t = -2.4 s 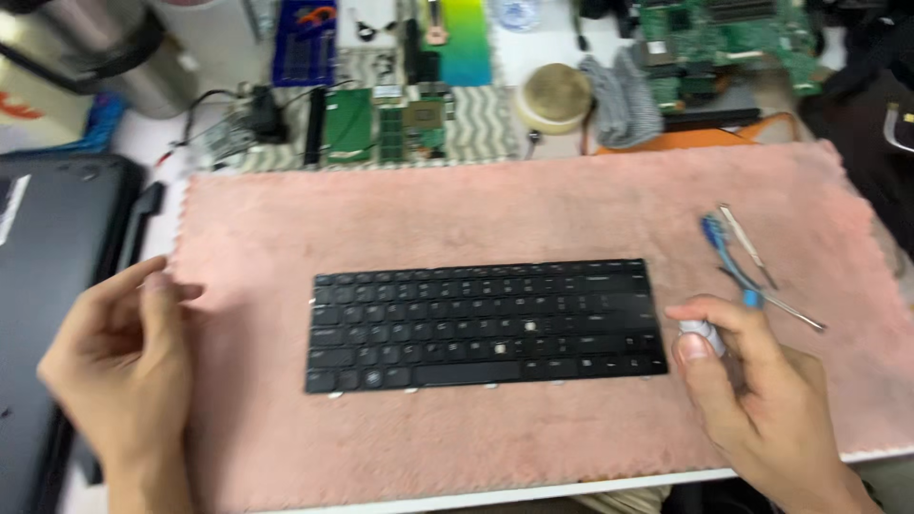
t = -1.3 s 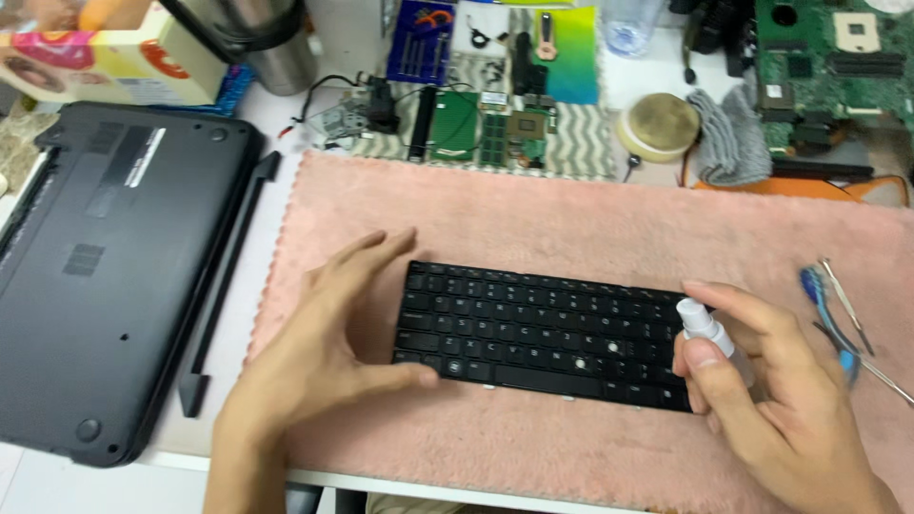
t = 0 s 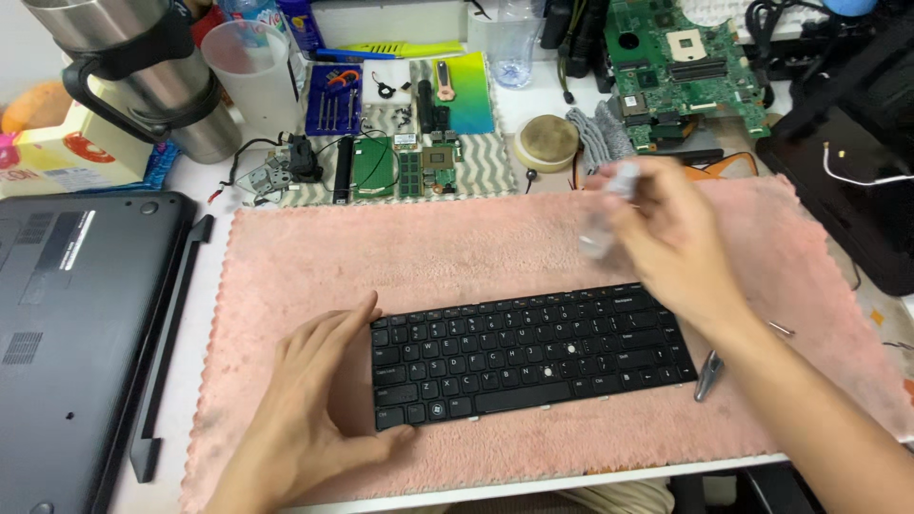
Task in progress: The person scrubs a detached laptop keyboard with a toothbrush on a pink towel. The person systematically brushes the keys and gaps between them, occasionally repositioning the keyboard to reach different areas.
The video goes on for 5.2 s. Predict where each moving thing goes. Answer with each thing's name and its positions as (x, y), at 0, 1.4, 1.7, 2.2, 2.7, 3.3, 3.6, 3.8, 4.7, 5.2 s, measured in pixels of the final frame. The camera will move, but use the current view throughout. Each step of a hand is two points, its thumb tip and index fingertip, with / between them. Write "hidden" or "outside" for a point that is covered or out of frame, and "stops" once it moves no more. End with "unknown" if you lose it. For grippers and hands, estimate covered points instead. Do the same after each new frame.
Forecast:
black laptop keyboard: (526, 356) (546, 356) (548, 356) (539, 353) (542, 356) stops
blue and grey toothbrush: (710, 371) (797, 320) (595, 357) (444, 322) (460, 306) (456, 318) (451, 347) (447, 308) (450, 369) (450, 308)
left hand: (411, 437)/(372, 299) (400, 440)/(358, 294) (403, 445)/(357, 289) (390, 441)/(341, 293) (389, 442)/(345, 290) (396, 445)/(346, 289) (392, 442)/(346, 291) (392, 441)/(345, 290) (390, 438)/(346, 292) (397, 445)/(349, 294)
right hand: (607, 203)/(610, 178) (786, 335)/(789, 354) (563, 351)/(557, 333) (429, 334)/(417, 328) (449, 331)/(436, 322) (434, 340)/(420, 326) (428, 381)/(411, 372) (430, 333)/(420, 327) (423, 393)/(414, 388) (428, 337)/(421, 330)

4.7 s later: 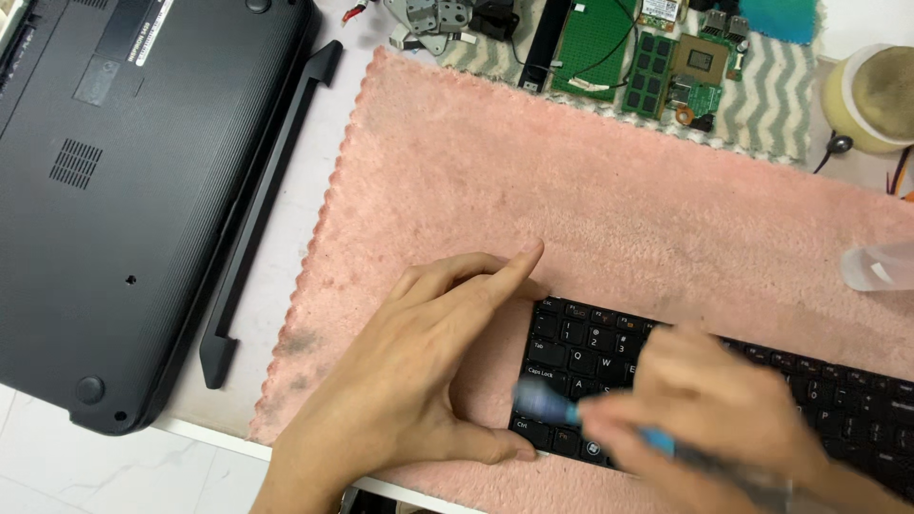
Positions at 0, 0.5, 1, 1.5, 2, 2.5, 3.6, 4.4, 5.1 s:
black laptop keyboard: (743, 410) (758, 418) (757, 418) (769, 427) (769, 426) (763, 419) (765, 424) (760, 428) (767, 430)
blue and grey toothbrush: (688, 454) (725, 364) (723, 513) (757, 407) (773, 378) (780, 483) outside outside outside
right hand: (589, 424)/(579, 413) (613, 345)/(607, 332) (622, 473)/(612, 459) (645, 368)/(640, 354) (659, 350)/(658, 340) (672, 438)/(653, 421) (699, 485)/(689, 481) (733, 510)/(708, 494) outside

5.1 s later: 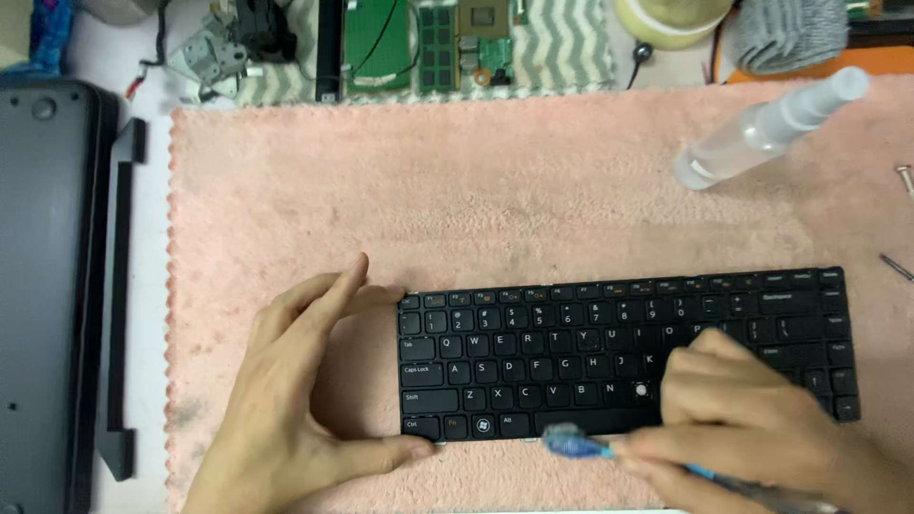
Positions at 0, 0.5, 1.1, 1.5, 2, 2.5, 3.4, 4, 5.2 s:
black laptop keyboard: (626, 354) (624, 346) (538, 381) (531, 380) (524, 363) (524, 366) (532, 356) (536, 355) (542, 360)
blue and grey toothbrush: (731, 484) (785, 391) (715, 349) (617, 330) (622, 324) (608, 350) (676, 443) (651, 433) (669, 314)
left hand: (425, 458)/(356, 262) (421, 453)/(360, 260) (372, 495)/(297, 267) (456, 456)/(417, 260) (457, 449)/(413, 252) (458, 446)/(411, 252) (462, 438)/(419, 253) stops
right hand: (625, 442)/(617, 447) (662, 373)/(649, 362) (608, 340)/(582, 313) (532, 321)/(512, 308) (529, 320)/(516, 317) (514, 345)/(499, 330) (581, 426)/(555, 418) (561, 421)/(534, 406) (567, 311)/(555, 303)

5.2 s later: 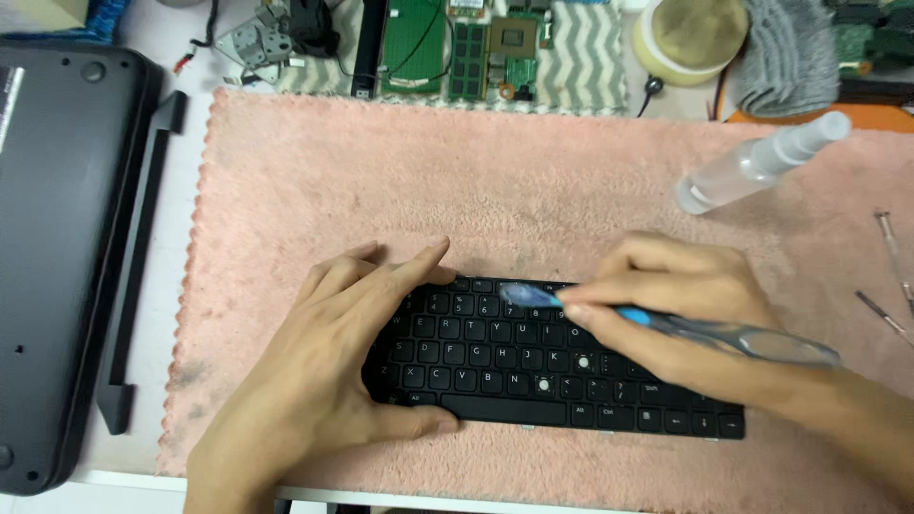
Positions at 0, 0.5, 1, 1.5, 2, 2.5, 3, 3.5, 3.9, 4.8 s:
blue and grey toothbrush: (665, 324) (626, 322) (671, 334) (680, 355) (685, 412) (713, 446) (717, 390) (699, 327) (717, 311) (752, 369)
left hand: (454, 431)/(443, 244) (507, 427)/(532, 265) (517, 420)/(533, 250) (516, 427)/(532, 252) (514, 432)/(533, 251) (521, 432)/(531, 250) (520, 433)/(531, 248) (517, 437)/(528, 251) (516, 431)/(529, 253) (514, 427)/(526, 259)
right hand: (570, 313)/(559, 305) (551, 310)/(536, 304) (592, 323)/(576, 318) (595, 341)/(584, 339) (592, 393)/(575, 389) (612, 435)/(592, 425) (619, 382)/(600, 363) (608, 324)/(589, 306) (624, 306)/(609, 285) (653, 360)/(642, 342)

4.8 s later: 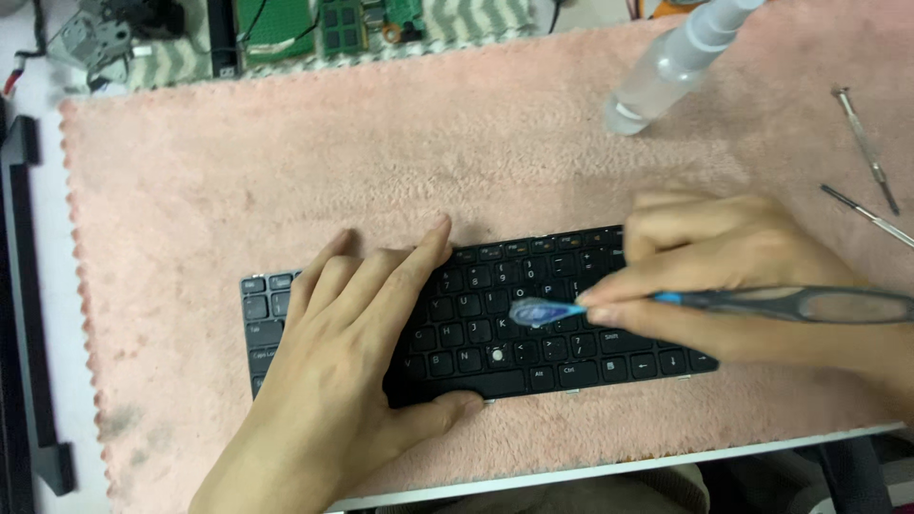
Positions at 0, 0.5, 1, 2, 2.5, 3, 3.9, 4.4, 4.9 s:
blue and grey toothbrush: (704, 300) (701, 339) (724, 348) (746, 280) (699, 259) (705, 251) (759, 248) (773, 246) (790, 235)
left hand: (473, 405)/(442, 227) (474, 404)/(441, 224) (472, 408)/(443, 224) (473, 409)/(436, 221) (472, 408)/(442, 224) (463, 401)/(460, 263) (495, 396)/(473, 258) (584, 400)/(562, 229) (603, 412)/(547, 232)
right hand: (602, 308)/(585, 293) (603, 344)/(583, 329) (624, 346)/(600, 340) (641, 313)/(624, 300) (594, 257)/(585, 242) (618, 256)/(612, 245) (662, 272)/(656, 262) (672, 261)/(658, 252) (674, 249)/(661, 242)

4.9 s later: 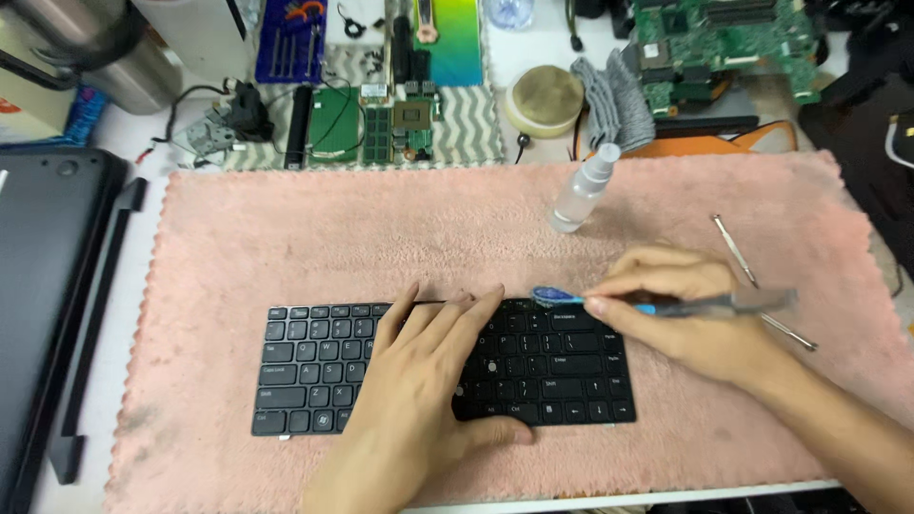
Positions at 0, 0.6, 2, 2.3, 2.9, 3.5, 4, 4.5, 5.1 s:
blue and grey toothbrush: (665, 308) (655, 377) (697, 385) (696, 379) (710, 361) (685, 357) (712, 337) (666, 333) (682, 320)
right hand: (591, 315)/(584, 310) (576, 371)/(571, 369) (618, 404)/(603, 397) (620, 380)/(606, 379) (630, 375)/(614, 368) (611, 369)/(599, 358) (634, 350)/(619, 341) (604, 344)/(603, 341) (614, 332)/(613, 327)

